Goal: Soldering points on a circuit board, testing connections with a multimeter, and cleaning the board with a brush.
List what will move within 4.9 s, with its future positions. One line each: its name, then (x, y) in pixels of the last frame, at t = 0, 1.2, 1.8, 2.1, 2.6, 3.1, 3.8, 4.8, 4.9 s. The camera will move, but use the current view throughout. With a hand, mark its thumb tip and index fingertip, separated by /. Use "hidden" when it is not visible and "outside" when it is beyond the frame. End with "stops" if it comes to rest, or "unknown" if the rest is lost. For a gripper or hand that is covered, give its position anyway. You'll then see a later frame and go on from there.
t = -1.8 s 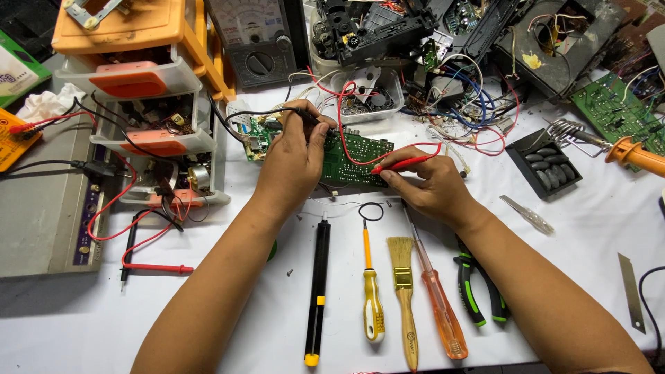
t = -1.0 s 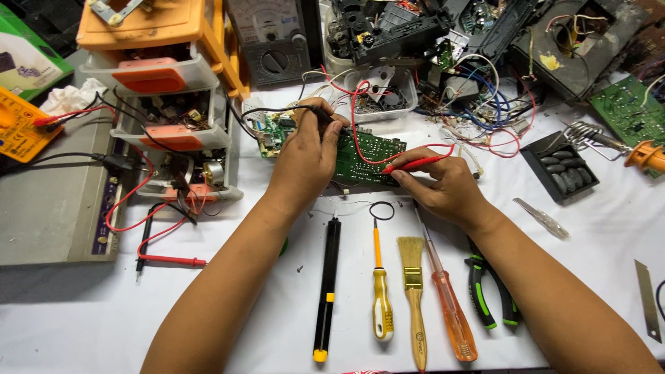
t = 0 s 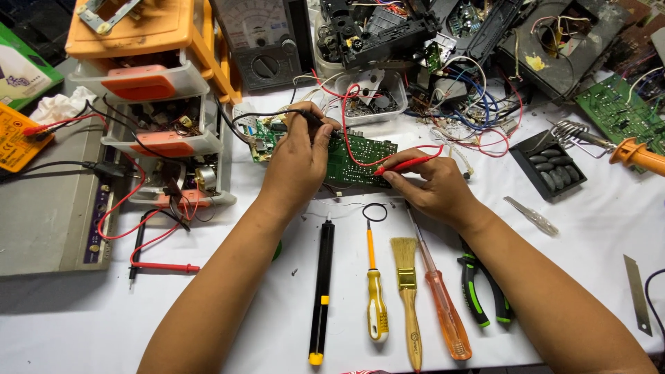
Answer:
red multimeter probe: (405, 164) (402, 111) (268, 43) (228, 55) (275, 100) stops
black multimeter probe: (312, 118) (312, 121) (207, 95) (207, 198) (245, 207) hidden hidden hidden hidden
left hand: (327, 124)/(324, 119) (323, 130)/(322, 124) (232, 110)/(232, 76) (223, 203)/(198, 165) (234, 217)/(224, 188) (343, 188)/(351, 160) (354, 191)/(359, 127) (360, 189)/(359, 121) (358, 187)/(357, 119)
right hand: (386, 174)/(383, 166) (382, 121)/(382, 113) (294, 44)/(275, 36) (250, 66)/(249, 63) (293, 63)/(285, 65) (408, 229)/(388, 214) (445, 192)/(432, 181) (435, 292)/(412, 285) (416, 312)/(413, 311)

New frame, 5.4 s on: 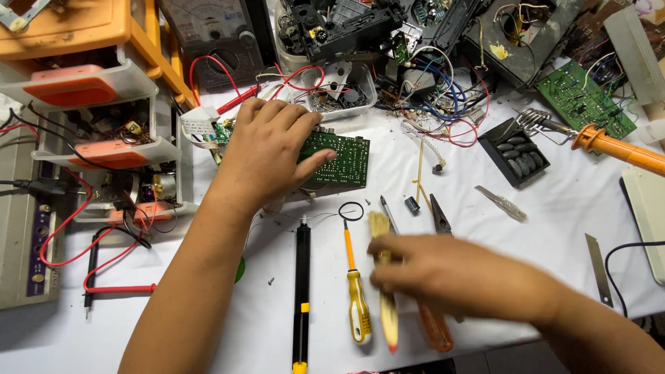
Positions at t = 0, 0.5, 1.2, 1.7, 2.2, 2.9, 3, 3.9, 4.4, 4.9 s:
wooden-handled brush: (386, 278) (421, 130) (411, 139) (405, 138) (397, 135) (403, 134) (386, 147) (395, 144) (388, 161) (378, 173)
left hand: (335, 155)/(315, 121) (332, 182)/(328, 131) (329, 188)/(329, 133) stops
right hand: (397, 281)/(385, 279) (411, 144)/(417, 127) (382, 148)/(388, 132) (377, 147)/(386, 131) (369, 145)/(377, 135) (366, 143)/(372, 128) (355, 154)/(358, 137) (365, 151)/(365, 137) (358, 166)/(359, 156) (352, 176)/(350, 167)

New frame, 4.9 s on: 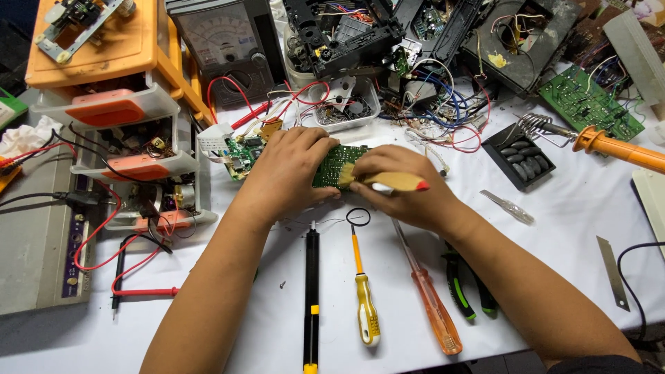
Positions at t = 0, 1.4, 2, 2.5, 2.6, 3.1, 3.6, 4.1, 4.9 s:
wooden-handled brush: (382, 179) (382, 185) (385, 181) (399, 169) (399, 170) (397, 166) (393, 172) (387, 165) (391, 164)
right hand: (357, 182)/(354, 173) (359, 189)/(355, 179) (373, 184)/(373, 179) (384, 170)/(384, 165) (379, 171)/(381, 167) (374, 169)/(371, 162) (364, 174)/(359, 164) (362, 168)/(358, 159) (361, 164)/(356, 154)

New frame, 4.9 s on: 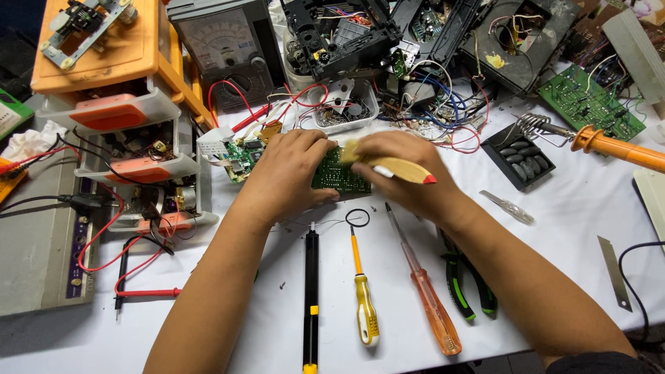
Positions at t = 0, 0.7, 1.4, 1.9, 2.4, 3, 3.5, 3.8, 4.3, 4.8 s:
wooden-handled brush: (389, 165) (384, 156) (374, 181) (384, 164) (399, 144) (387, 287) (393, 285) stops
thin wooden stick: hidden hidden hidden hidden hidden (422, 178) (422, 178) (421, 175) (412, 147) (421, 112)
right hand: (358, 165)/(353, 156) (363, 158)/(359, 147) (347, 180)/(342, 169) (362, 164)/(358, 156) (378, 148)/(377, 141) (392, 277)/(384, 282) (436, 176)/(429, 167) (421, 182)/(414, 167) (417, 161)/(409, 136) (405, 126)/(412, 111)

